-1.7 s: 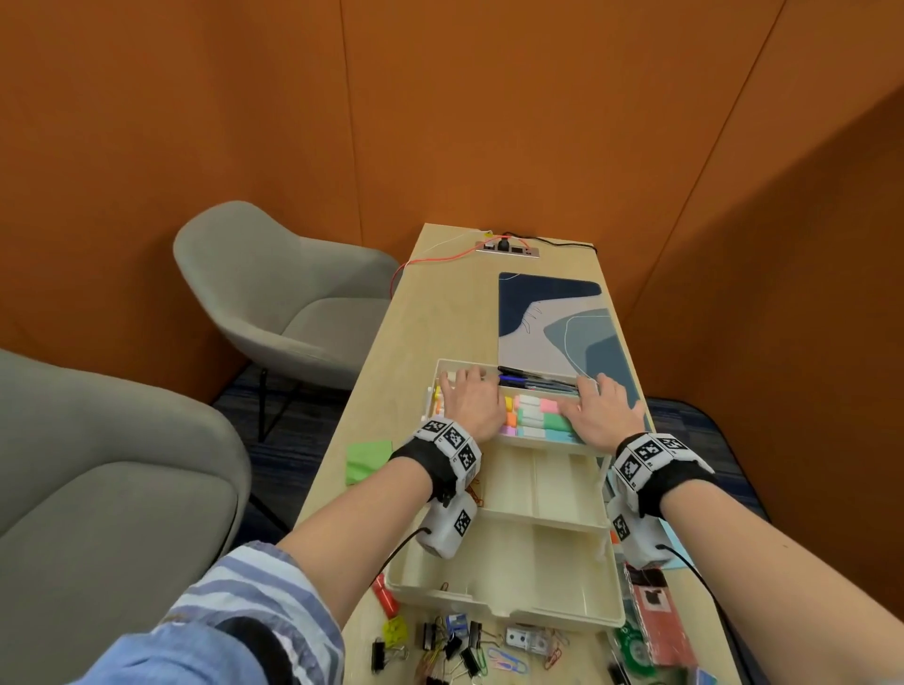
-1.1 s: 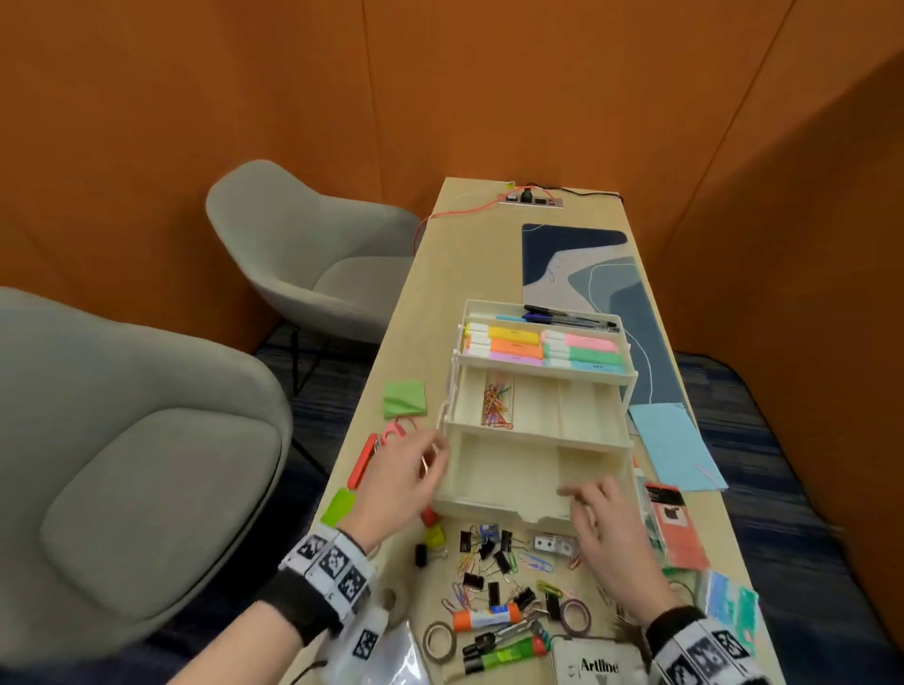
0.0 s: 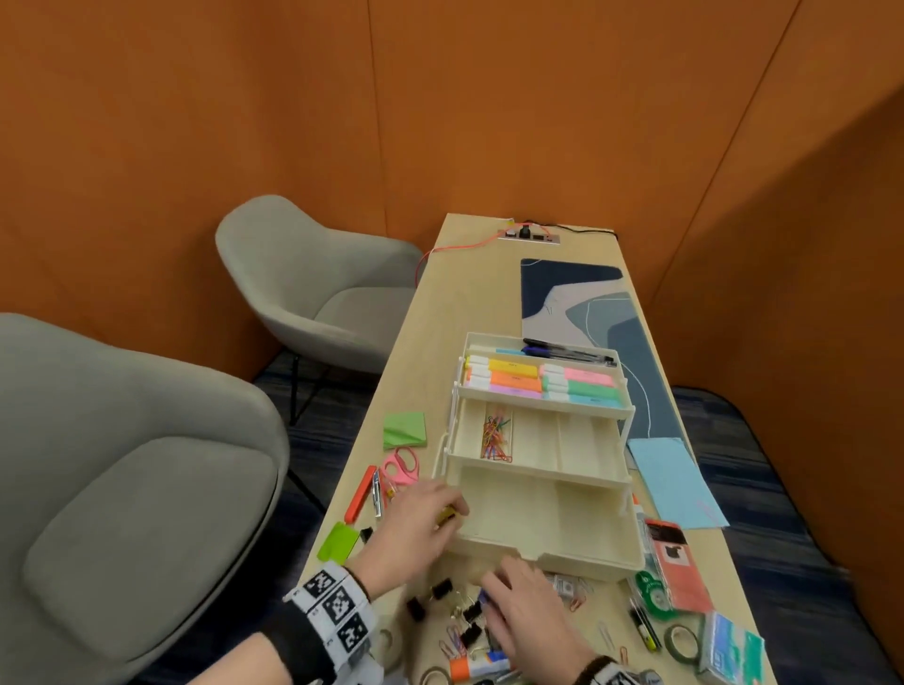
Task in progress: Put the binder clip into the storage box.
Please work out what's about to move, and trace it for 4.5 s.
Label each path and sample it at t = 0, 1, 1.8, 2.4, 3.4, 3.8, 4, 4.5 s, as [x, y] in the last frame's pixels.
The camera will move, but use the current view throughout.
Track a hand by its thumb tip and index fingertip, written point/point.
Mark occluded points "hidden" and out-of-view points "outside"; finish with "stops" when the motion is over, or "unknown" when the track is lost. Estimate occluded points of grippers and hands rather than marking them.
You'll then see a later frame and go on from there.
yellow binder clip: [446, 516] [478, 345] hidden hidden [475, 343] stops
blue binder clip: [484, 600] [503, 319] [489, 347] stops
left hand: [465, 515]/[469, 511] [475, 332]/[478, 333] [483, 330]/[489, 331] [498, 336]/[491, 337] [490, 407]/[496, 389] [472, 637]/[469, 630] [474, 634]/[476, 630] [439, 627]/[442, 627]
right hand: [481, 638]/[478, 609] [500, 311]/[507, 313] [523, 321]/[499, 321] [503, 331]/[504, 346] [533, 449]/[519, 441] [560, 630]/[571, 654] [601, 662]/[594, 674] [500, 601]/[487, 558]

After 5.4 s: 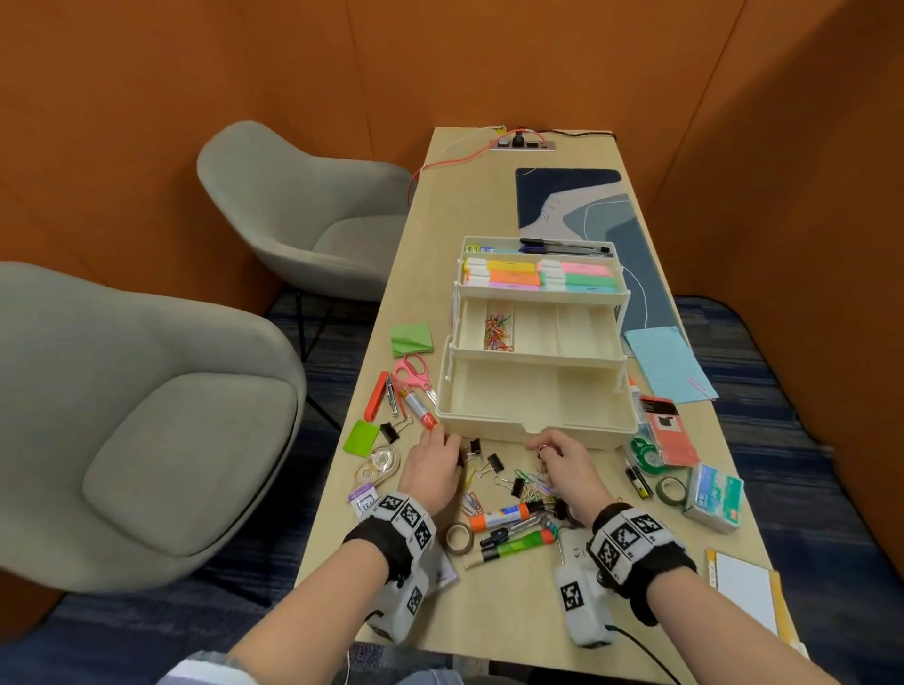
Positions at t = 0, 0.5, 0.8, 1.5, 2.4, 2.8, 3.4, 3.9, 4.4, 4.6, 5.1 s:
black binder clip: [456, 457] [454, 453] [459, 451] [471, 447] [460, 374] [454, 338] [468, 320] [468, 335] hidden hidden hidden
black binder clip: [496, 462] [496, 462] [496, 462] [496, 462] [493, 462] [491, 462] [515, 357] [478, 308] [478, 310] [465, 319] [462, 314]
black binder clip: [518, 486] [518, 486] [516, 481] [539, 477] hidden hidden hidden hidden hidden hidden hidden
left hand: [456, 460]/[460, 439] [455, 458]/[472, 445] [468, 434]/[465, 451] [481, 443]/[461, 447] [433, 436]/[428, 444] [464, 332]/[455, 329] [470, 336]/[471, 310] [456, 333]/[458, 319] [453, 330]/[459, 318] stops
right hand: [545, 449]/[527, 446] [505, 454]/[518, 461] [511, 484]/[516, 468] [531, 462]/[534, 471] [484, 464]/[495, 448] [488, 465]/[499, 452] [512, 372]/[520, 375] [482, 311]/[476, 318] [473, 316]/[466, 309] [486, 315]/[473, 304] [484, 323]/[471, 326]

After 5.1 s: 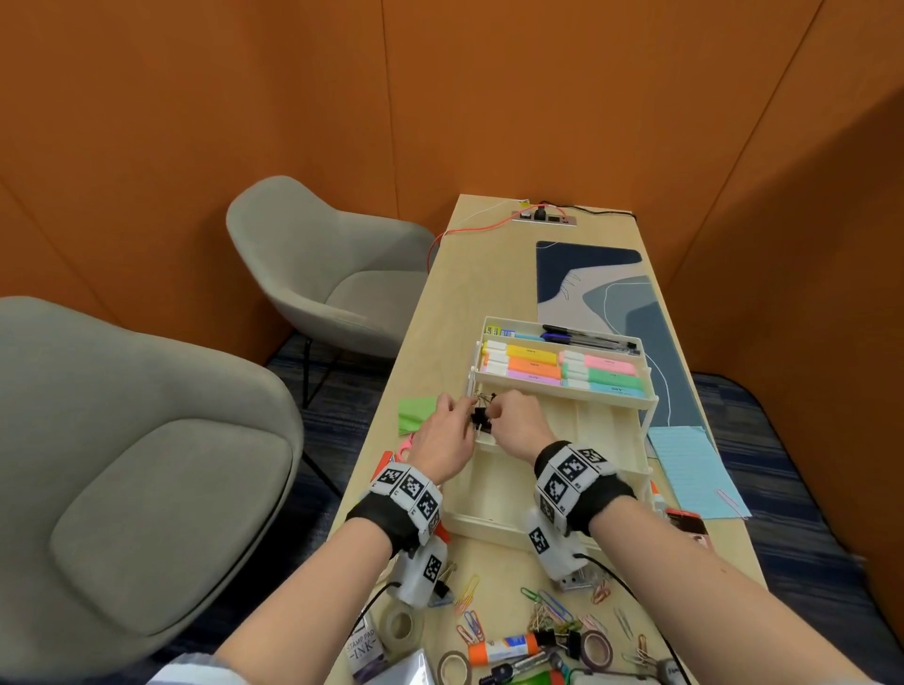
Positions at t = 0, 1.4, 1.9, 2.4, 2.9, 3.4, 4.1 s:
black binder clip: [386, 529] [386, 529] [386, 529] [386, 529] [386, 529] [417, 499] [463, 453]
black binder clip: [573, 644] hidden [574, 618] [616, 609] [601, 666] [611, 683] [610, 634]
left hand: [473, 423]/[477, 400] [438, 582]/[451, 555] [455, 583]/[465, 558] [474, 585]/[474, 557] [475, 582]/[481, 561] [400, 525]/[385, 511] [472, 449]/[446, 455]
right hand: [501, 417]/[487, 417] [552, 650]/[524, 615] [568, 619]/[557, 609] [609, 618]/[606, 607] [574, 608]/[580, 636] [576, 623]/[584, 653] [588, 597]/[573, 598]

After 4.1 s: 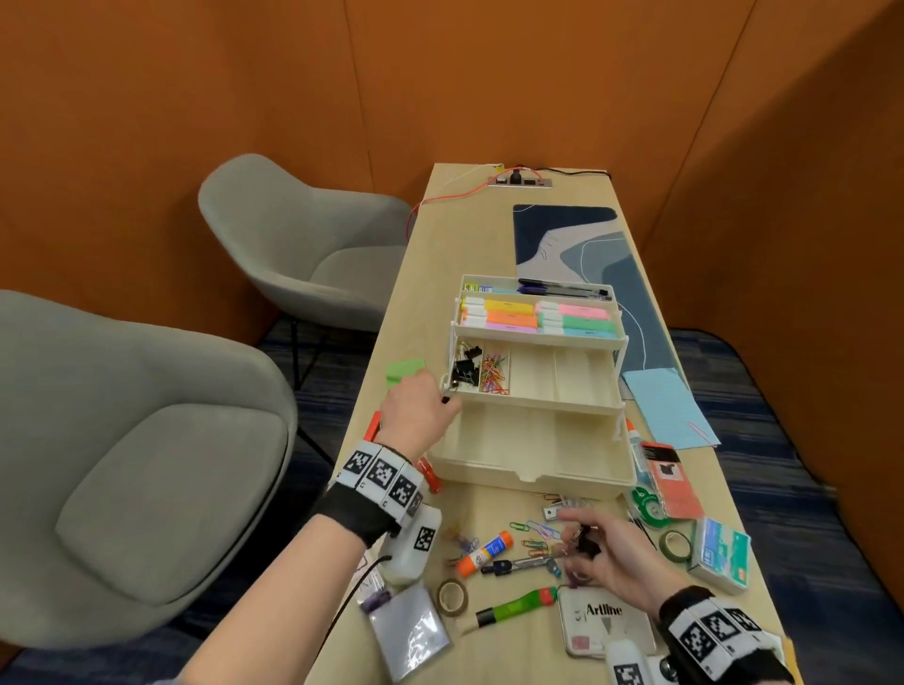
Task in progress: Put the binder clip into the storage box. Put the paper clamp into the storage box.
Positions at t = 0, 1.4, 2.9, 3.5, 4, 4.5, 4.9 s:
black binder clip: [446, 398] [455, 368] hidden hidden hidden hidden hidden
black binder clip: [588, 544] [482, 359] hidden hidden hidden hidden hidden
small silver stapler: [561, 510] [561, 510] [561, 510] [561, 510] [561, 510] [557, 508] [526, 518]
left hand: [455, 394]/[431, 401] [443, 367]/[447, 355] [483, 370]/[475, 359] [457, 468]/[467, 461] [508, 465]/[510, 445] [501, 476]/[488, 475] [484, 476]/[488, 470]
right hand: [568, 516]/[555, 520] [476, 348]/[470, 347] [505, 364]/[494, 348] [601, 508]/[582, 508] [562, 521]/[545, 491] [570, 521]/[558, 483] [567, 519]/[544, 484]

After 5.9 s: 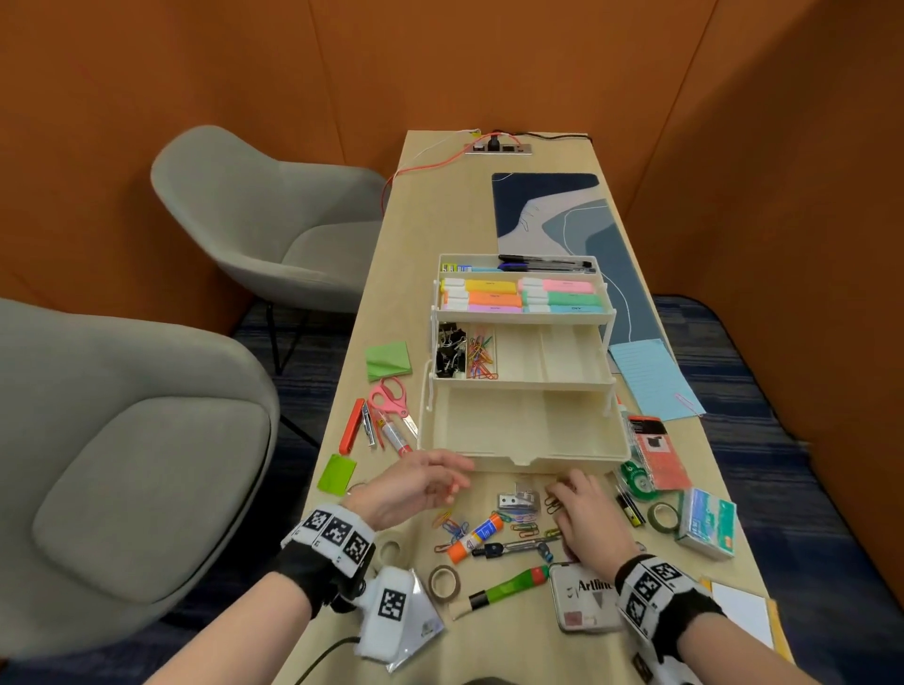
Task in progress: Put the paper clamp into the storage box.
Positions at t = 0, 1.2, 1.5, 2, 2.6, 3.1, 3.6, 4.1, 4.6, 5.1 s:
small bunch of paper clips: [552, 503] [514, 367] [487, 350] hidden hidden hidden hidden hidden hidden hidden
bunch of colored paper clips: [453, 528] [465, 515] [461, 508] hidden hidden [473, 360] hidden hidden hidden hidden
bunch of pink and pale paper clips: hidden hidden [582, 519] [582, 519] hidden hidden hidden hidden [622, 509] hidden
left hand: [453, 479]/[472, 468] [463, 508]/[456, 502] [444, 506]/[454, 496] [469, 443]/[475, 435] [472, 337]/[476, 345] [467, 325]/[479, 334] [528, 452]/[531, 429] [513, 440]/[518, 438] [524, 471]/[531, 465] [523, 483]/[523, 471]
right hand: [556, 505]/[542, 479] [521, 380]/[514, 374] [495, 348]/[487, 350] [556, 458]/[541, 459] [573, 513]/[585, 504] [589, 511]/[581, 510] [575, 504]/[572, 495] [584, 496]/[571, 488] [612, 488]/[605, 493] [572, 513]/[594, 519]

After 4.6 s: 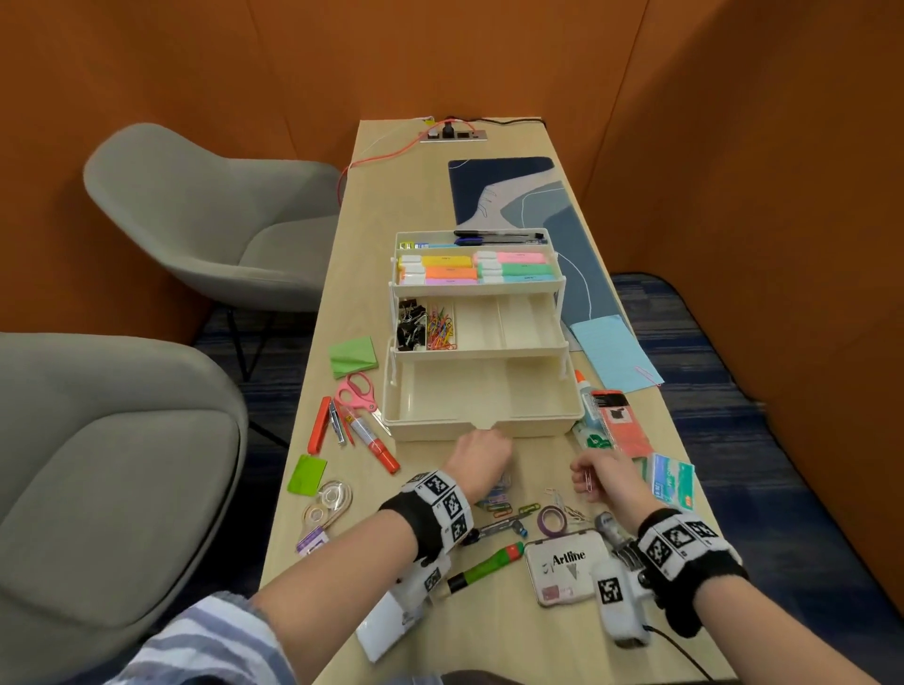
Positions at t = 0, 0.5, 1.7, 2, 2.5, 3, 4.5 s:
small silver stapler: [488, 474] [487, 466] [431, 467] stops
left hand: [494, 454]/[500, 447] [493, 465]/[493, 454] [498, 466]/[507, 453] [499, 462]/[506, 462] [511, 525]/[499, 511] [494, 506]/[479, 509] [496, 474]/[491, 474]
right hand: [579, 461]/[573, 467] [542, 490]/[564, 493] [537, 476]/[529, 475] [560, 451]/[562, 461] [593, 457]/[584, 474] [576, 506]/[576, 497] [544, 469]/[551, 478]

